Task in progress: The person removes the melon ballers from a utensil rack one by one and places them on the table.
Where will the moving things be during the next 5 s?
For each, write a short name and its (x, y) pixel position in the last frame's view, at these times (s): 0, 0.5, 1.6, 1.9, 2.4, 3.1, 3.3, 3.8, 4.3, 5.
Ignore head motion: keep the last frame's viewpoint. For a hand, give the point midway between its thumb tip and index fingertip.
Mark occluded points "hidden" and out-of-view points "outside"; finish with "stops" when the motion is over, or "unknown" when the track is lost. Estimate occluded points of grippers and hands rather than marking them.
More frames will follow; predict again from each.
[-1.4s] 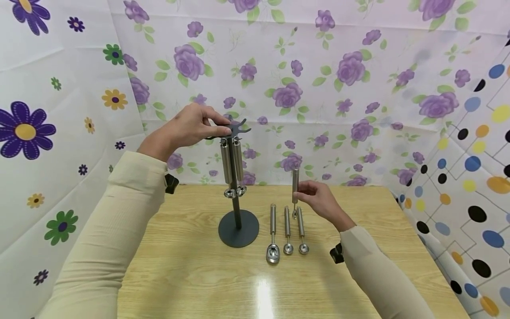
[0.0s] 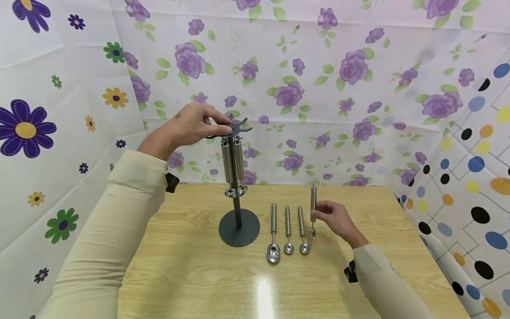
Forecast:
steel melon baller with small oval scoop: (314, 209) (315, 214) (312, 225) (315, 227) (315, 228) (317, 227) (316, 227) (317, 227) (321, 229) (321, 229)
right hand: (308, 208) (310, 212) (309, 220) (310, 222) (309, 224) (311, 225) (311, 225) (312, 223) (305, 208) (289, 178)

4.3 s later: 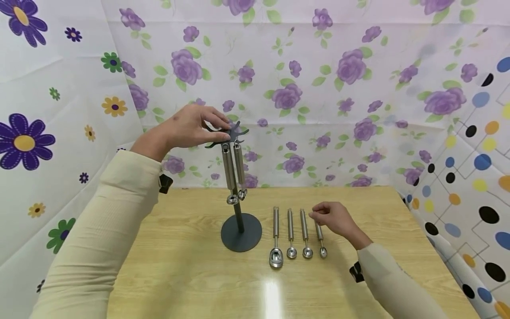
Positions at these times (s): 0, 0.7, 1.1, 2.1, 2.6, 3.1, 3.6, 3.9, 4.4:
steel melon baller with round scoop: (240, 169) (240, 169) (240, 169) (240, 169) (242, 164) (243, 164) (248, 164) (254, 165) (263, 179)
right hand: (306, 210) (288, 181) (275, 170) (249, 157) (241, 162) (239, 165) (245, 165) (251, 166) (260, 180)

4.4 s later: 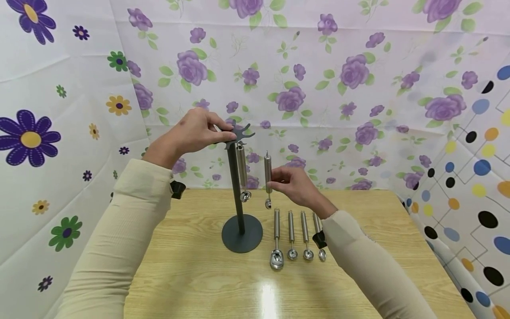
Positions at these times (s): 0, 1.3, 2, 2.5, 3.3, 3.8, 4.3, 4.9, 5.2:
steel melon baller with round scoop: (268, 180) (291, 207) (305, 220) (315, 229) (332, 228) (334, 230) (332, 234) stops
right hand: (263, 181) (285, 207) (299, 219) (308, 225) (325, 222) (327, 224) (326, 228) stops

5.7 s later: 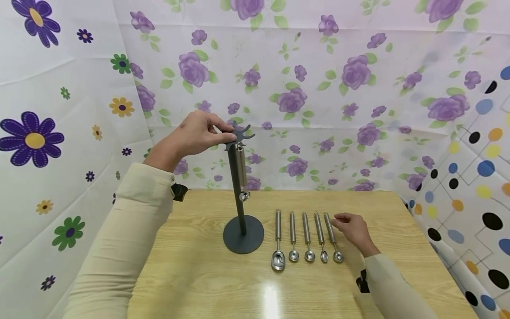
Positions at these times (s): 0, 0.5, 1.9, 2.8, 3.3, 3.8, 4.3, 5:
steel melon baller with round scoop: (242, 171) (242, 171) (245, 169) (266, 169) (283, 182) (303, 197) (319, 204) (346, 223)
right hand: (327, 217) (309, 200) (238, 176) (259, 177) (274, 190) (294, 201) (310, 207) (336, 223)

